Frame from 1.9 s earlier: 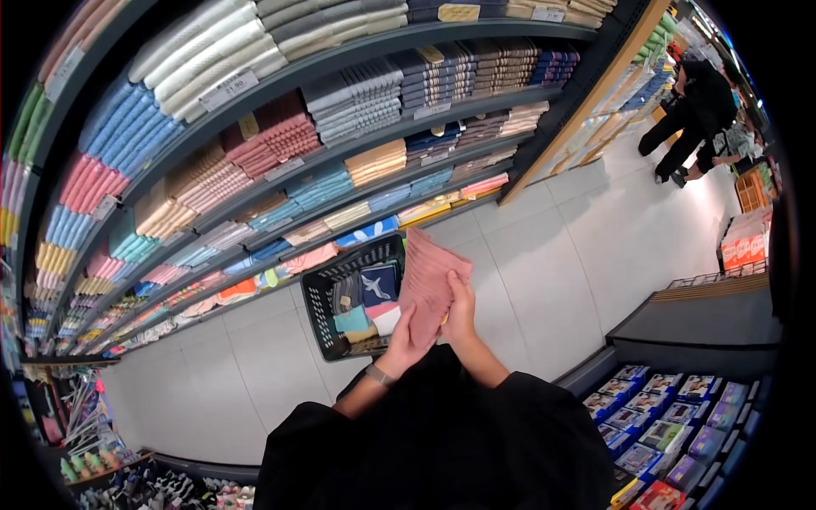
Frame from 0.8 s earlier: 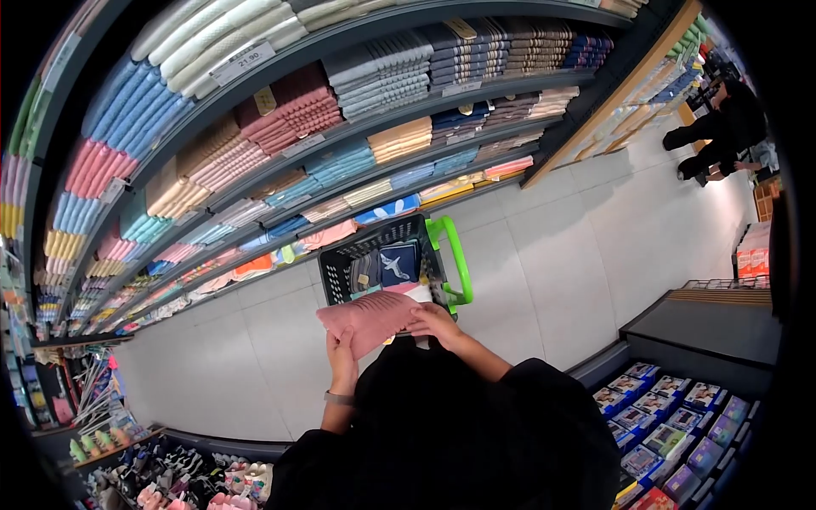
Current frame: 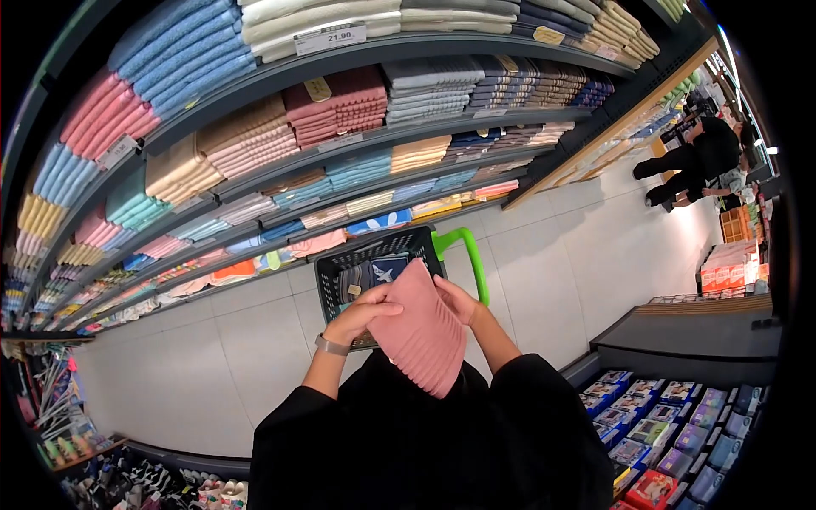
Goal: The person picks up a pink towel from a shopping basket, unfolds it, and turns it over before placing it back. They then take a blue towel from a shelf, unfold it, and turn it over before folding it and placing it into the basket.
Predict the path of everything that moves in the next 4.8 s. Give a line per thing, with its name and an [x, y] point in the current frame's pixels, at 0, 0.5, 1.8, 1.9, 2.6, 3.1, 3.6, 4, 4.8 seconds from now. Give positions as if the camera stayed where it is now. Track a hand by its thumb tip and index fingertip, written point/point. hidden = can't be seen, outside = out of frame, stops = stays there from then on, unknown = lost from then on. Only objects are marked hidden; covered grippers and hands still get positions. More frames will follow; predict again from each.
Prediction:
pink towel: [421, 329] [402, 330] [496, 339] [494, 336] [462, 327] [479, 336] [498, 346] [477, 334] [458, 339]
left hand: [399, 306]/[407, 290] [399, 304]/[413, 293] [442, 335]/[446, 332] [444, 334]/[444, 328] [429, 327]/[424, 313] [439, 343]/[439, 325] [451, 344]/[456, 318] [435, 328]/[441, 306] [408, 311]/[404, 301]
right hand: [432, 277]/[411, 293] [438, 281]/[408, 285] [489, 328]/[468, 324] [487, 325]/[468, 320] [466, 320]/[463, 307] [489, 313]/[469, 307] [503, 299]/[478, 307] [483, 311]/[462, 308] [469, 333]/[451, 317]

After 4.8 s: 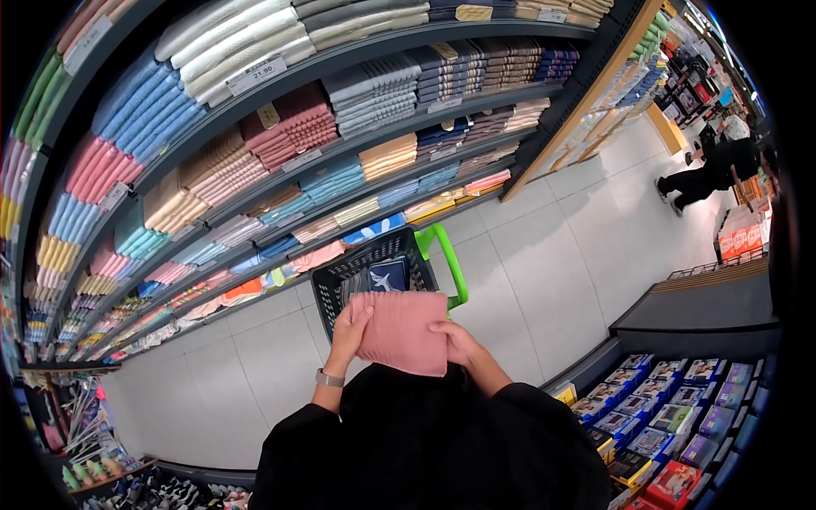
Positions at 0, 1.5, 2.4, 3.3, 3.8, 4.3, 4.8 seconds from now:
pink towel: [402, 331] [407, 341] [361, 331] [367, 307] [378, 280] stops
left hand: [370, 309]/[369, 300] [394, 346]/[394, 321] [350, 334]/[350, 326] [354, 304]/[355, 304] [375, 342]/[379, 347] [354, 346]/[356, 352] [359, 337]/[360, 343]
right hand: [432, 327]/[417, 313] [415, 345]/[407, 332] [472, 283]/[471, 273] [446, 266]/[452, 270] [447, 269]/[452, 275] stops

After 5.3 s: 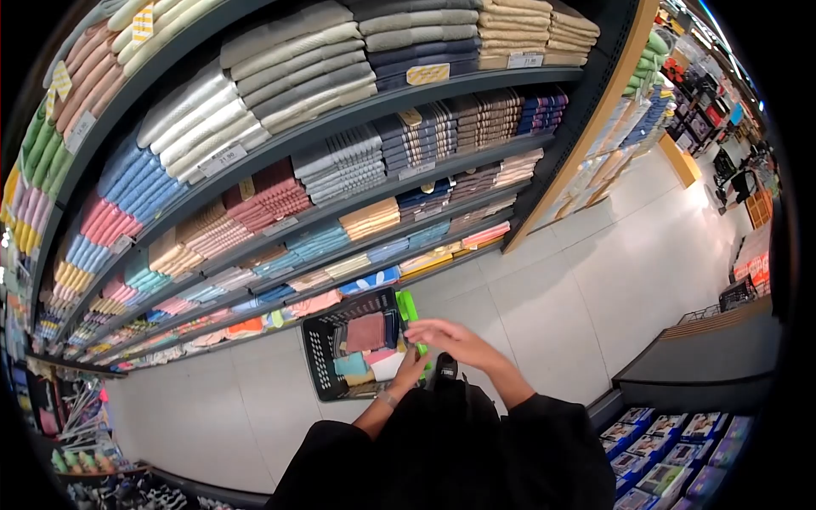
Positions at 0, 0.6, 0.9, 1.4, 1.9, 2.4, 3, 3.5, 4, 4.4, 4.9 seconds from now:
black wheeled shopping basket with green handle: [358, 344] [362, 350] [355, 353] [345, 359] [361, 350] [388, 336] [384, 337] [368, 349] [385, 334] [405, 333] [400, 336]
left hand: [428, 352]/[427, 349] [429, 352]/[427, 353] [428, 356]/[424, 354] [423, 362]/[421, 360] [429, 333]/[427, 335] [451, 327]/[446, 330] [457, 348]/[450, 342] [454, 352]/[450, 348] [469, 345]/[461, 344] [504, 333]/[495, 335] [499, 330]/[491, 334]
right hand: [426, 336]/[412, 331] outside [434, 358]/[434, 379] [402, 342]/[406, 344] [406, 330]/[410, 329] [434, 322]/[437, 319] [436, 334]/[445, 330] [431, 339]/[440, 335] [459, 343]/[462, 330] [506, 329]/[499, 325] [498, 325]/[492, 323]

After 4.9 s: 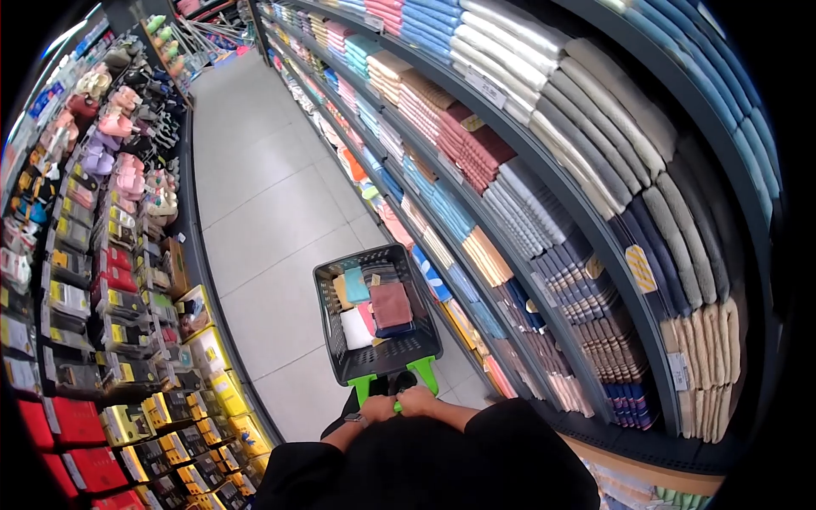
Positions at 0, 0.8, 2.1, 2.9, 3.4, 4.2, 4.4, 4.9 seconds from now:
black wheeled shopping basket with green handle: [376, 315] [360, 274] [367, 288] [338, 254] [326, 226] [312, 188] [308, 185] [300, 182]
left hand: [399, 411]/[394, 404] [371, 361]/[370, 356] [414, 365]/[411, 362] [373, 323]/[374, 319] [357, 289]/[357, 288] [331, 229]/[330, 232] [325, 225]/[324, 229] [309, 212]/[309, 215]
right hand: [403, 409]/[405, 403] [379, 360]/[382, 354] [434, 355]/[434, 351] [390, 314]/[389, 311] [369, 280]/[369, 278] [341, 222]/[342, 221] [336, 212]/[337, 211] [315, 196]/[318, 187]

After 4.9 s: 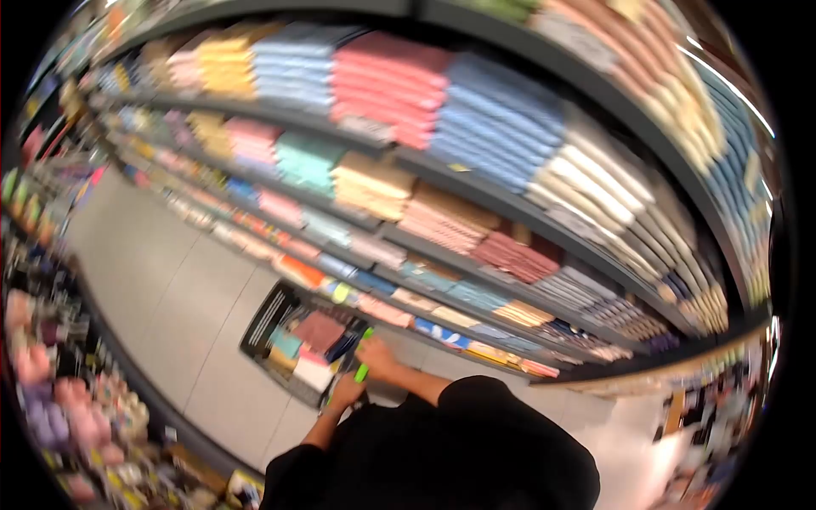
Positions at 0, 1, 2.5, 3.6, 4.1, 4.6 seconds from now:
light blue towel: [506, 87] [515, 90] [477, 367] [483, 388] [416, 391] [358, 386]
left hand: [364, 382]/[360, 381] [523, 109]/[532, 85] [458, 378]/[464, 362] [469, 389]/[465, 382] [392, 393]/[395, 378] [326, 377]/[327, 364]
right hand: [366, 367]/[360, 355] [466, 424]/[468, 425] unknown

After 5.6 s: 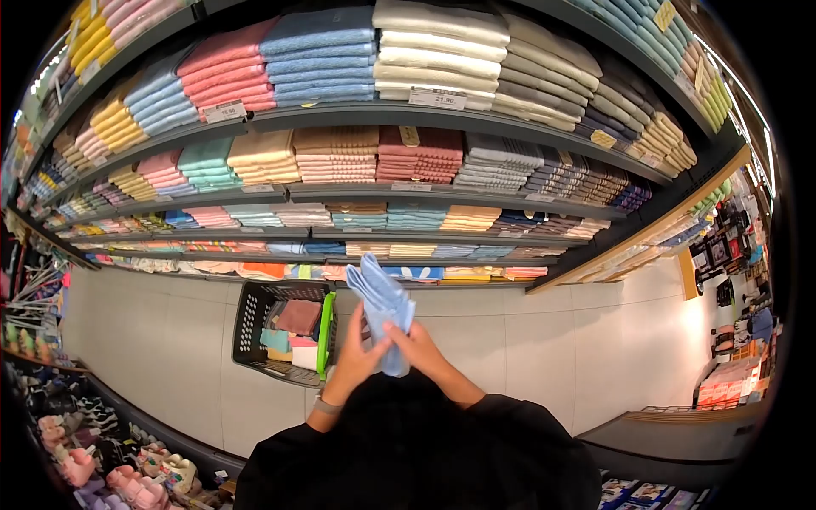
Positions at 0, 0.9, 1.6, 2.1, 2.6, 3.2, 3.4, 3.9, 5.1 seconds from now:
light blue towel: [384, 310] [376, 307] [362, 317] [399, 299] [369, 317] [361, 331] [369, 323] [368, 319] [379, 327]
left hand: [384, 334]/[364, 303] [374, 343]/[366, 309] [304, 326]/[315, 314] [345, 342]/[333, 316] [378, 344]/[370, 332] [362, 350]/[357, 328] [324, 340]/[320, 324] [282, 317]/[276, 303] [300, 322]/[302, 313]
right hand: [385, 326]/[380, 314] [373, 337]/[376, 302] [408, 304]/[396, 292] [417, 301]/[407, 289] [381, 335]/[373, 321] [385, 323]/[377, 319] [423, 298]/[411, 294] [444, 284]/[432, 282] [464, 279]/[452, 280]

